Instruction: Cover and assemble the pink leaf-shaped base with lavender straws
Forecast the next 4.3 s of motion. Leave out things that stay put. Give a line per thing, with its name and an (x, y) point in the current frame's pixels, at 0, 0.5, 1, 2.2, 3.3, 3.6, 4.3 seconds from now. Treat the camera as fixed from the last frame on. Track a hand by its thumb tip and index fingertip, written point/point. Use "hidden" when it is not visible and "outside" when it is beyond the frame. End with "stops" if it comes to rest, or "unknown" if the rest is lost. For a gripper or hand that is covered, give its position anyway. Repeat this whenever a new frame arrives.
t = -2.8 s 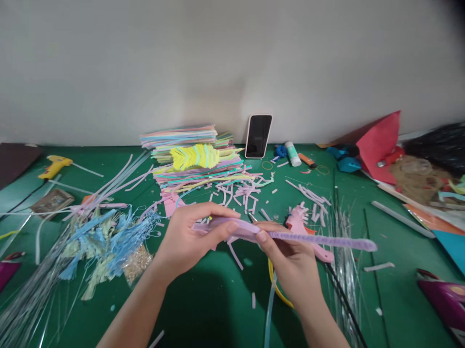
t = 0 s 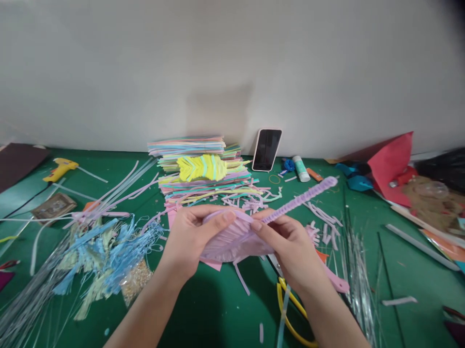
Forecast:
lavender pipe-cleaner leaf with stem: (238, 237) (240, 236) (241, 236) (239, 241) (237, 242) (237, 247) (241, 234)
left hand: (235, 214)/(237, 210) (239, 220)/(237, 210) (229, 214)/(227, 221) (237, 224)/(237, 221) (227, 223)/(224, 225) (228, 225)/(220, 231) (231, 228)/(228, 222)
right hand: (251, 221)/(249, 223) (255, 219)/(252, 220) (258, 217)/(256, 218) (249, 227)/(246, 229) (250, 222)/(248, 225) (251, 223)/(248, 227) (260, 215)/(256, 212)

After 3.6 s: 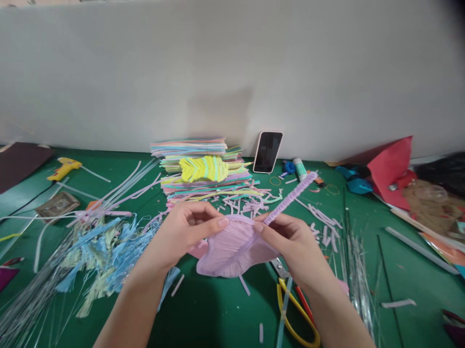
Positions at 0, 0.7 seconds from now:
lavender pipe-cleaner leaf with stem: (238, 246) (243, 234)
left hand: (230, 225)/(222, 231) (232, 228)/(229, 223)
right hand: (252, 224)/(250, 228) (261, 215)/(258, 213)

